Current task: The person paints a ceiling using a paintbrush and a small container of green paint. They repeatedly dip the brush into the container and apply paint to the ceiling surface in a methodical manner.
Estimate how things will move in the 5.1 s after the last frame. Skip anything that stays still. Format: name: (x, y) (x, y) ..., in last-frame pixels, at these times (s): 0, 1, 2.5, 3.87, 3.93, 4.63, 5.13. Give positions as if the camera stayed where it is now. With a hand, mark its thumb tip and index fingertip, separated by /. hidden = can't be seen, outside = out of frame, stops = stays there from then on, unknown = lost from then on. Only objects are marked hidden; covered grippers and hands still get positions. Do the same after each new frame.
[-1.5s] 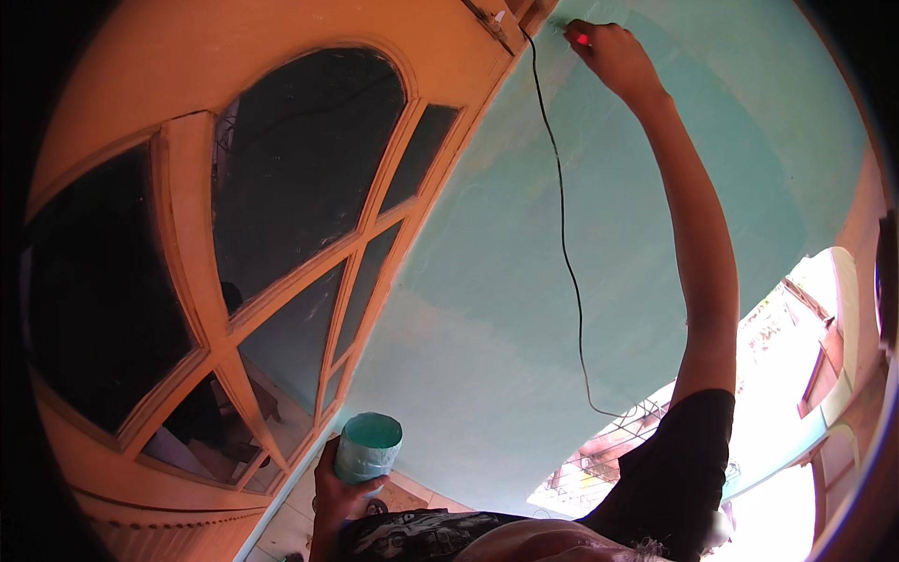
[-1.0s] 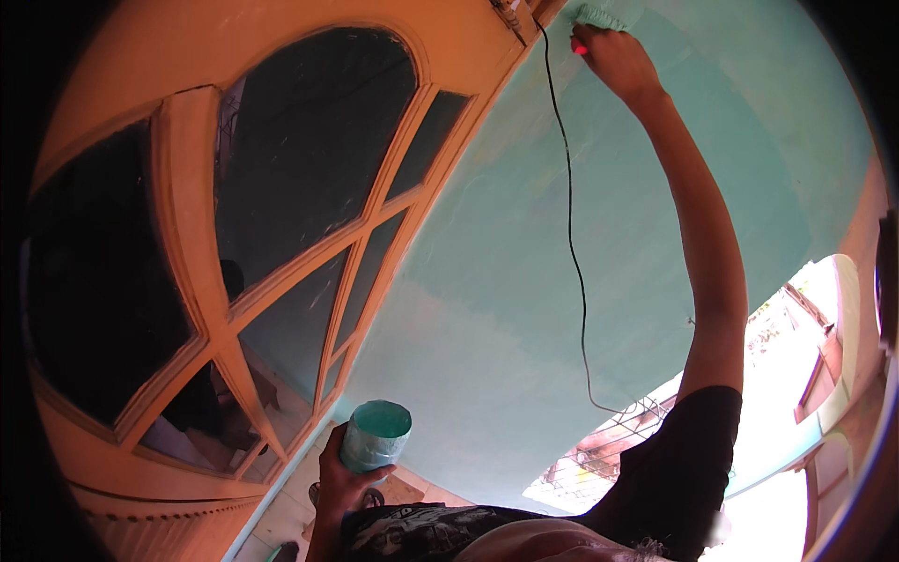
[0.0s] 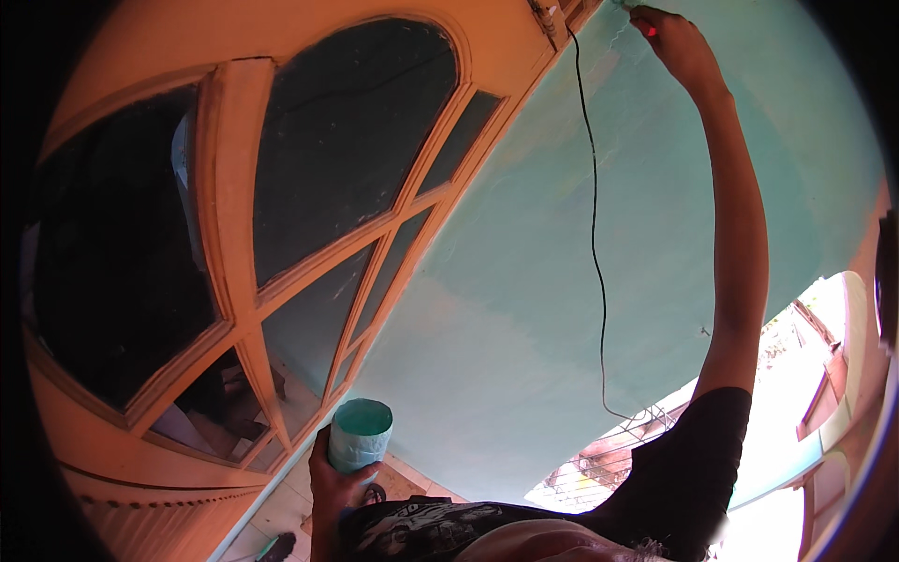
paintbrush with red-tipped handle: (636, 15) (655, 28) (637, 57) (652, 127) (686, 94) (656, 107) (610, 166)
small green paint container: (360, 434) (380, 428) (376, 431) (388, 436) (387, 437) (393, 432) (393, 433)
left hand: (379, 468)/(345, 427) (396, 463)/(365, 420) (393, 464)/(362, 423) (401, 469)/(373, 426) (400, 470)/(371, 427) (407, 467)/(380, 422) (408, 467)/(381, 424)
right hand: (641, 26)/(637, 17) (653, 25)/(646, 18) (631, 79)/(622, 68) (680, 132)/(675, 116) (691, 107)/(688, 99) (655, 128)/(653, 118) (615, 177)/(616, 164)

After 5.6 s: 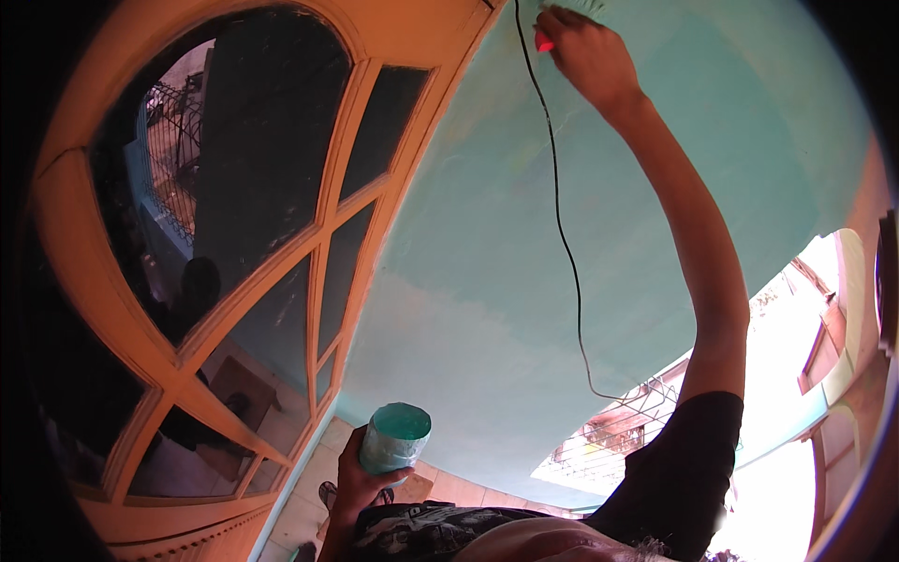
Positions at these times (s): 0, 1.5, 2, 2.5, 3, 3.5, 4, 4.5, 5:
paintbrush with red-tipped handle: (556, 17) (535, 7) outside (529, 61) (509, 108) (541, 101) (522, 48) (503, 86) (502, 99)
small green paint container: (395, 438) (361, 436) (358, 443) (355, 447) (352, 448) (351, 448) (354, 444) (344, 446) (352, 440)
thin black cable: (558, 211) (558, 211) (558, 211) (558, 211) (558, 211) (646, 203) (638, 146) (600, 179) (573, 255)
left hand: (411, 472)/(379, 428) (382, 469)/(347, 428) (377, 478)/(340, 435) (377, 480)/(342, 439) (373, 483)/(337, 441) (373, 482)/(334, 441) (376, 478)/(339, 438) (367, 479)/(328, 441) (374, 474)/(336, 434)
right hand: (545, 37)/(541, 29) (533, 31)/(525, 23) outside (535, 72)/(531, 68) (533, 109)/(522, 116) (536, 122)/(535, 114) (523, 51)/(525, 42) (506, 106)/(489, 94) (498, 129)/(498, 128)

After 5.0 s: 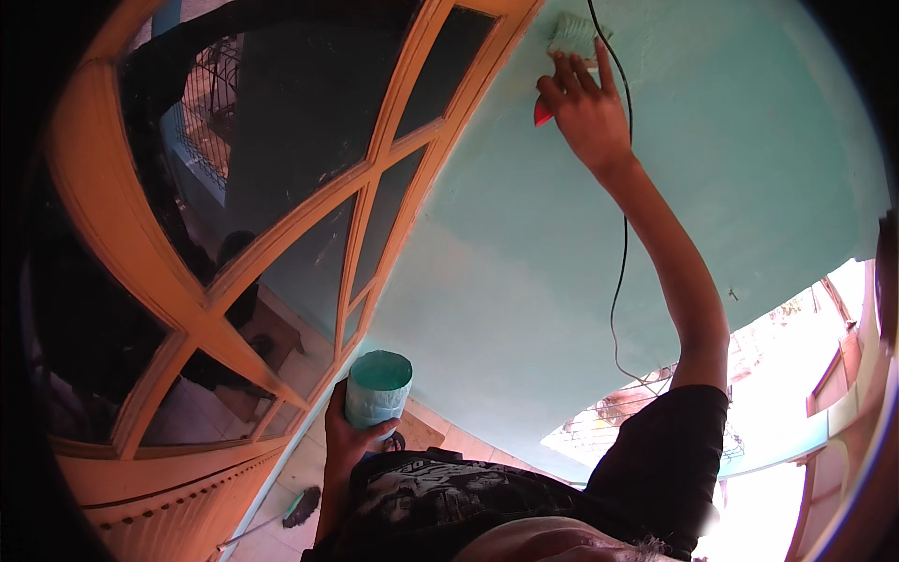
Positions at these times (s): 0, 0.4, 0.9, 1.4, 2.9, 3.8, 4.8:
paintbrush with red-tipped handle: (567, 59) (544, 115) (533, 193) (523, 194) (601, 112) (544, 150) (537, 103)
small green paint container: (378, 388) (373, 394) (378, 398) (361, 402) (369, 396) (382, 391) (373, 400)
thin black cable: (627, 225) (632, 134) (634, 246) stops
left hand: (396, 424)/(362, 380) (392, 431)/(357, 385) (395, 435)/(363, 386) (380, 439)/(344, 394) (392, 429)/(356, 389) (400, 427)/(365, 380) (395, 438)/(356, 392)
right hand: (561, 88)/(560, 87) (543, 135)/(540, 111) (575, 210)/(557, 199) (544, 227)/(529, 204) (583, 121)/(557, 127) (533, 161)/(514, 187) (523, 114)/(498, 135)

